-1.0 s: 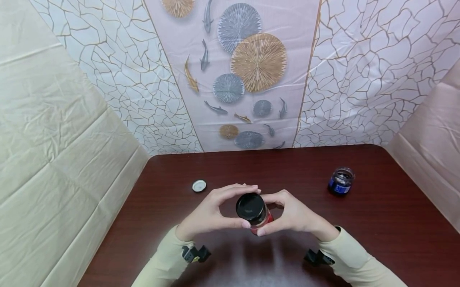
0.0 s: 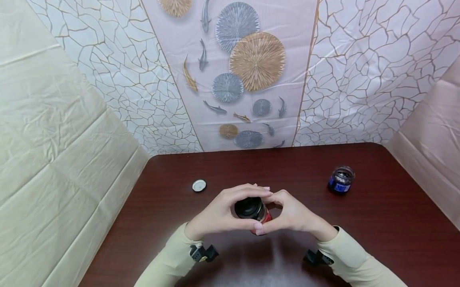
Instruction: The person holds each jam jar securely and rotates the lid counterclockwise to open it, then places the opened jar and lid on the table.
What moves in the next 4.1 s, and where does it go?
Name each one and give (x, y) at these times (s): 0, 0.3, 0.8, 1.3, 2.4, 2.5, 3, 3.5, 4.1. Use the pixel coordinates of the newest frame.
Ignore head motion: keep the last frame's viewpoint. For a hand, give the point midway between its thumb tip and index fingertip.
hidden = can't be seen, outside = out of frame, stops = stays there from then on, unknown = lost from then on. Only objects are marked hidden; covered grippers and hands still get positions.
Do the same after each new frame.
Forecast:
glass jam jar with red label: (259, 217) (261, 218) (261, 219) (260, 219) (263, 209) (263, 209) (264, 207) (267, 205) (271, 203)
black jar lid with white inside: (248, 206) (250, 208) (249, 210) (248, 211) (224, 184) (222, 182) (209, 177) (197, 169) (187, 167)
left hand: (270, 211) (264, 211) (260, 213) (259, 214) (235, 185) (232, 183) (218, 177) (203, 170) (192, 167)
right hand: (258, 218) (260, 219) (259, 219) (258, 220) (263, 210) (263, 210) (265, 209) (268, 206) (272, 204)

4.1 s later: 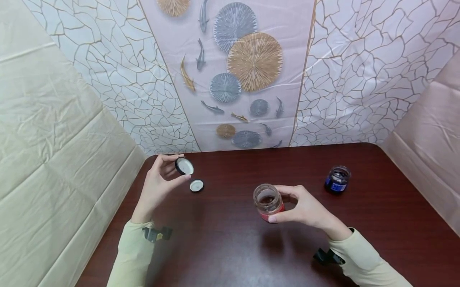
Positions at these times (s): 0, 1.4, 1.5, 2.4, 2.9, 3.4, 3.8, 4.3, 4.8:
glass jam jar with red label: (269, 203) (274, 200) (275, 200) (278, 200) (280, 199) (283, 195) (287, 191) (295, 186) (302, 184)
black jar lid with white inside: (185, 167) (173, 184) (172, 185) (170, 189) (170, 193) stops
left hand: (190, 167) (178, 182) (177, 183) (177, 187) (176, 190) stops

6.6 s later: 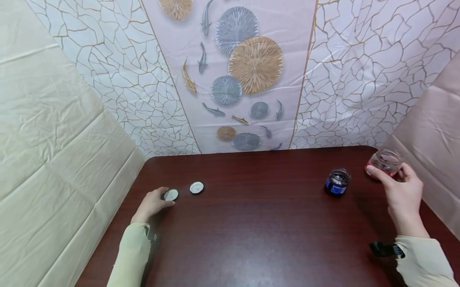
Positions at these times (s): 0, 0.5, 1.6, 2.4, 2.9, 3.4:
glass jam jar with red label: (384, 165) (385, 171) (378, 182) (376, 184) stops
right hand: (377, 164) (380, 170) (373, 180) (374, 184) (374, 185) (372, 186)

